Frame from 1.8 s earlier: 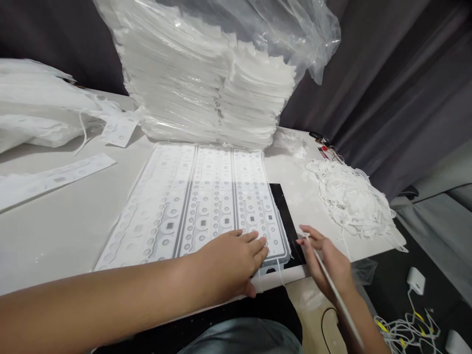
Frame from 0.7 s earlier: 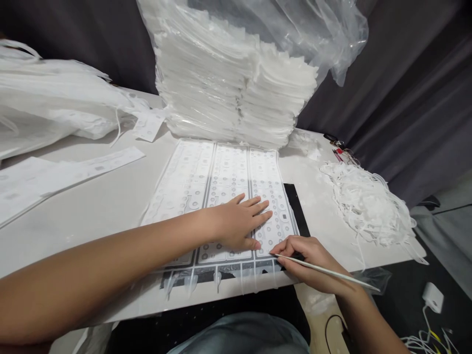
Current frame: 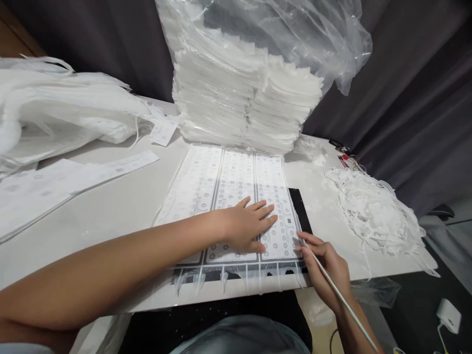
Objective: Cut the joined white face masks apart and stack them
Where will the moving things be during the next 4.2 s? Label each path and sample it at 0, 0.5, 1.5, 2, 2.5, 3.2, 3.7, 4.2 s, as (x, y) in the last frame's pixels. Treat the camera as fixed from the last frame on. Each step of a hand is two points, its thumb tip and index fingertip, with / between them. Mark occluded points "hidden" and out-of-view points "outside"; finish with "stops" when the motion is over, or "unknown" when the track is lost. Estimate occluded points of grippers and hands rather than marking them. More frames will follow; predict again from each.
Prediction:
white-handled craft knife: (338, 293) (331, 290) (337, 277) (343, 270) (347, 271) (348, 275) (349, 273) (346, 272)
left hand: (265, 250)/(278, 217) (270, 250)/(277, 216) (270, 255)/(278, 219) (273, 255)/(271, 257) (279, 247)/(273, 250) (276, 250)/(274, 252) (267, 245)/(269, 250) (276, 251)/(275, 252)
right hand: (300, 254)/(299, 255) (285, 267)/(290, 275) (295, 247)/(297, 250) (304, 236)/(309, 241) (309, 236)/(312, 241) (308, 239)/(310, 244) (309, 238)/(310, 243) (305, 240)/(307, 243)

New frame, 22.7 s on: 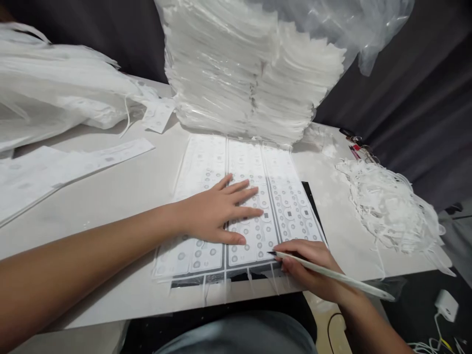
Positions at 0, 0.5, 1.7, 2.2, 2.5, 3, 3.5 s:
white-handled craft knife: (332, 274) (333, 273) (309, 280) (281, 344) (323, 307) (273, 292) outside
left hand: (245, 243)/(264, 214) (242, 240)/(265, 250) (240, 258)/(264, 225) (236, 272)/(264, 226) (227, 270)/(260, 220) (199, 266)/(249, 213) (197, 267)/(249, 214)
right hand: (283, 258)/(275, 256) (285, 261)/(275, 262) (255, 267)/(254, 275) (253, 277)/(244, 283) (262, 255)/(257, 253) (218, 278)/(212, 290) (215, 289)/(203, 300)

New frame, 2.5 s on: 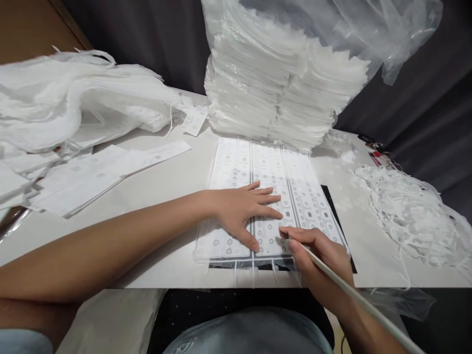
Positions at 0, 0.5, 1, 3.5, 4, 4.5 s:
white-handled craft knife: (348, 289) (299, 274) (266, 330) (260, 322) (258, 331) (283, 319)
left hand: (255, 253)/(282, 214) (229, 249)/(271, 208) (227, 249)/(271, 208) unknown
right hand: (289, 242)/(283, 239) (247, 259)/(243, 269) (245, 268)/(235, 277) (224, 296)/(223, 288) (220, 303)/(216, 299) (227, 278)/(223, 280)

